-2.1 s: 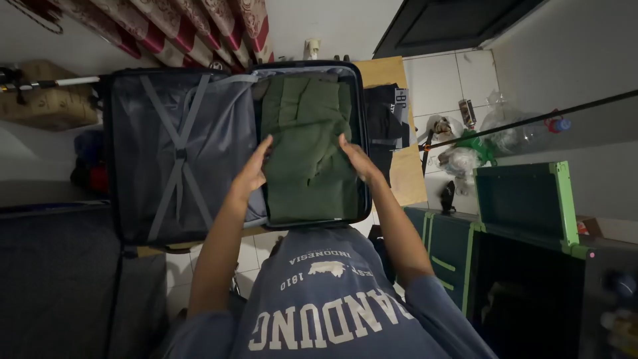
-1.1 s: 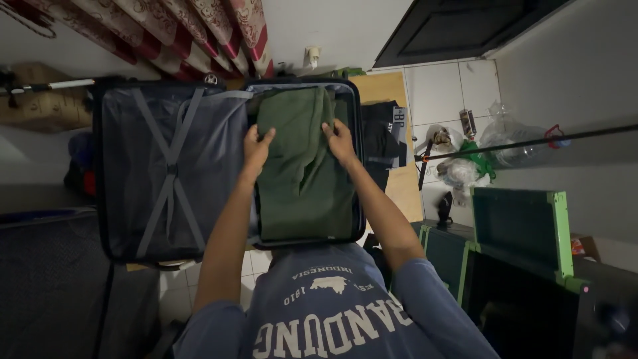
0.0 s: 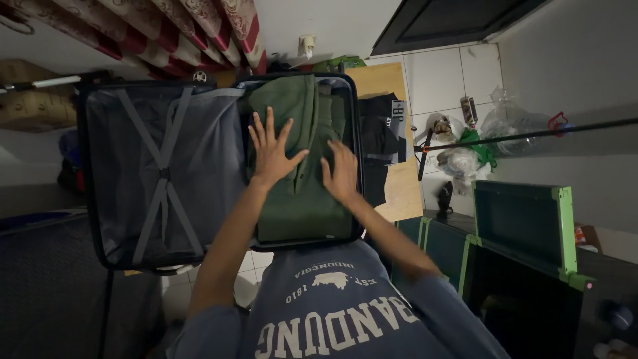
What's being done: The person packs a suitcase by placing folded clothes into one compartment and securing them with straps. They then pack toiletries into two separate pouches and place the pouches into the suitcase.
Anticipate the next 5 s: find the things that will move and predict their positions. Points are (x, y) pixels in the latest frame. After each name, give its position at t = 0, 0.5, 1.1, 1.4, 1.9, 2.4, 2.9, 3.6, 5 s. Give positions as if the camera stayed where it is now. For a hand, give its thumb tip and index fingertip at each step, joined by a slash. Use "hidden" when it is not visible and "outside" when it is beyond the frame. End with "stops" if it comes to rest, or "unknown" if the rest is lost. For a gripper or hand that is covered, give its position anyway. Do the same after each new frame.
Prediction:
folded dark green garment: (299, 162) (306, 171) (295, 181) (294, 188) (292, 194) (286, 214) (288, 198) (294, 186) (291, 186)
left hand: (305, 153)/(290, 121) (270, 154)/(258, 138) (282, 232)/(256, 197) (287, 236)/(273, 212) (273, 230)/(261, 213) (284, 251)/(282, 241) (307, 258)/(310, 239) (289, 189)/(292, 177) (213, 195)/(192, 193)
right hand: (325, 161)/(332, 142) (341, 186)/(354, 168) (332, 235)/(356, 199) (326, 237)/(346, 204) (332, 224)/(343, 205) (299, 241)/(296, 210) (301, 237)/(283, 215) (300, 199)/(298, 177) (278, 151)/(273, 123)

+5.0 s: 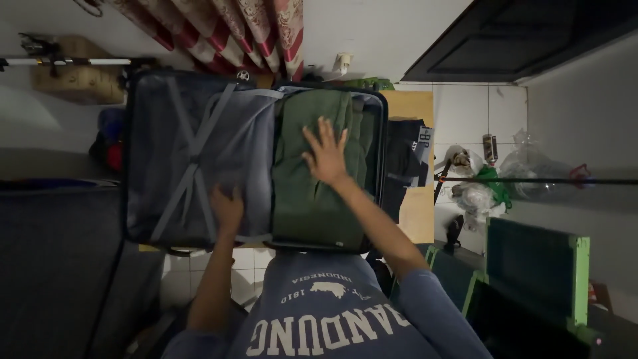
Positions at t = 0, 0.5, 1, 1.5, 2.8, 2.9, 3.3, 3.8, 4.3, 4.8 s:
gray zippered suitcase divider flap: (242, 160) (240, 160) (244, 164) (302, 187) (325, 170) stops
left hand: (237, 188)/(218, 183) (219, 196)/(185, 198) (239, 191)/(226, 185) (359, 229)/(359, 206) (352, 190)/(352, 183) (316, 216)/(317, 210) (268, 243)/(272, 242) (276, 229)/(276, 228) (275, 231)/(275, 226) (270, 249)/(275, 239)
right hand: (306, 156)/(306, 129) (308, 215)/(306, 190) (321, 237)/(324, 212) (369, 225)/(369, 211) (379, 228)/(381, 231) (380, 231)/(386, 231) (295, 249)/(296, 246) (294, 243)/(292, 238) (285, 244)/(285, 235) (280, 245)/(281, 236)

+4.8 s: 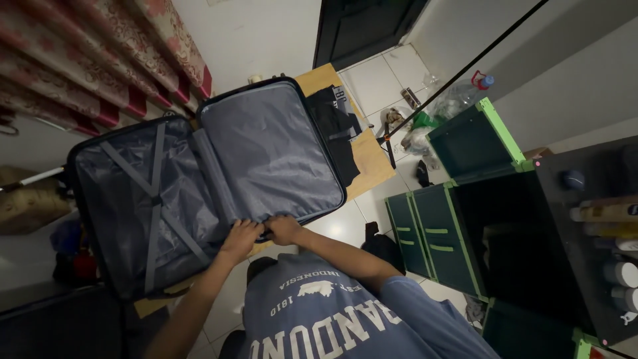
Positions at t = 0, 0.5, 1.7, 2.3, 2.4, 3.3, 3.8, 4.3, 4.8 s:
left hand: (261, 241)/(261, 231) (254, 235)/(258, 231) (270, 236)/(271, 228) (301, 227)/(305, 215) (302, 223)/(307, 217) (332, 209)/(332, 209) (334, 207)/(333, 207) (331, 211)/(333, 200) (337, 200)/(340, 195)
right hand: (269, 239)/(266, 231) (254, 241)/(262, 232) (313, 219)/(313, 217) (335, 206)/(336, 204) (337, 204)/(338, 201) (340, 199)/(342, 199) (338, 202)/(346, 200) (334, 206)/(337, 206) (340, 203)/(343, 201)

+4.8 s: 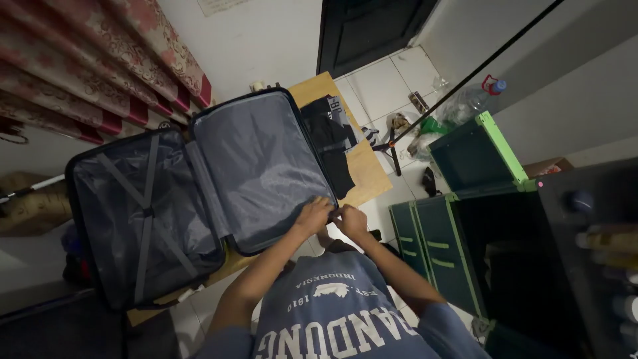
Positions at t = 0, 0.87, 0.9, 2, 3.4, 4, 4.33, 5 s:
left hand: (328, 217)/(331, 211) (322, 214)/(331, 213) (321, 214)/(330, 214) (327, 225)/(327, 223) (294, 142)/(286, 123) (276, 107)/(267, 91) (286, 100)/(282, 93) (278, 93)/(276, 96)
right hand: (332, 219)/(335, 217) (333, 220)/(335, 219) (333, 221)/(335, 219) (336, 208)/(338, 207) (300, 124)/(301, 123) (288, 95)/(284, 92) (286, 96)/(286, 93) (289, 102)/(286, 95)

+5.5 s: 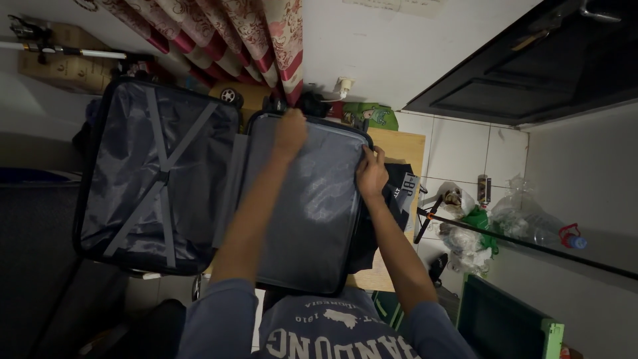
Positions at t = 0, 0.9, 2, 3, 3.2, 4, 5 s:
gray suitcase straps with buckle: (162, 177) (162, 177) (162, 177) (174, 175) (175, 171) (177, 175) (170, 247)
left hand: (300, 119)/(299, 119) (284, 205)/(273, 181) (181, 274)/(186, 265) (134, 216)/(130, 203) (133, 204)/(135, 193) (152, 175)/(158, 170) (161, 238)/(173, 230)
right hand: (365, 159)/(365, 146) (293, 212)/(303, 187) (216, 241)/(215, 234) (171, 173)/(170, 177) (170, 172)/(169, 172) (165, 179)/(163, 181) (138, 265)/(138, 257)

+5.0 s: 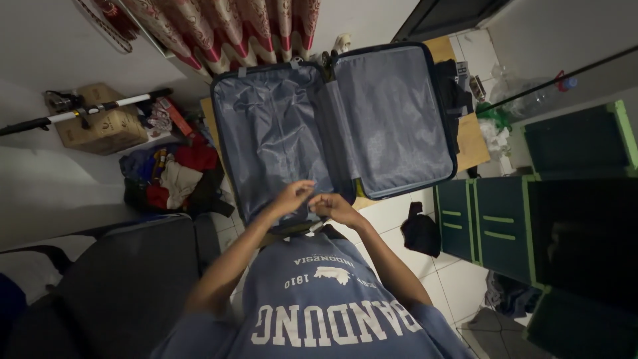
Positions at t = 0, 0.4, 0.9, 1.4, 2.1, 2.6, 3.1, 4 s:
gray suitcase straps with buckle: (311, 204) (310, 242) (302, 231) (304, 224) (314, 219) (307, 213) (307, 213) hidden
left hand: (310, 191)/(313, 184) (294, 218)/(295, 205) (287, 237)/(291, 220) (290, 231)/(298, 219) (309, 229)/(315, 213) (368, 255)/(376, 247) (427, 270)/(435, 267) (502, 257)/(501, 253)
right hand: (315, 211)/(309, 207) (318, 253)/(321, 254) (316, 232)/(322, 223) (314, 239)/(324, 223) (324, 230)/(336, 214) (374, 250)/(378, 237) (431, 272)/(432, 262) (518, 254)/(517, 247)

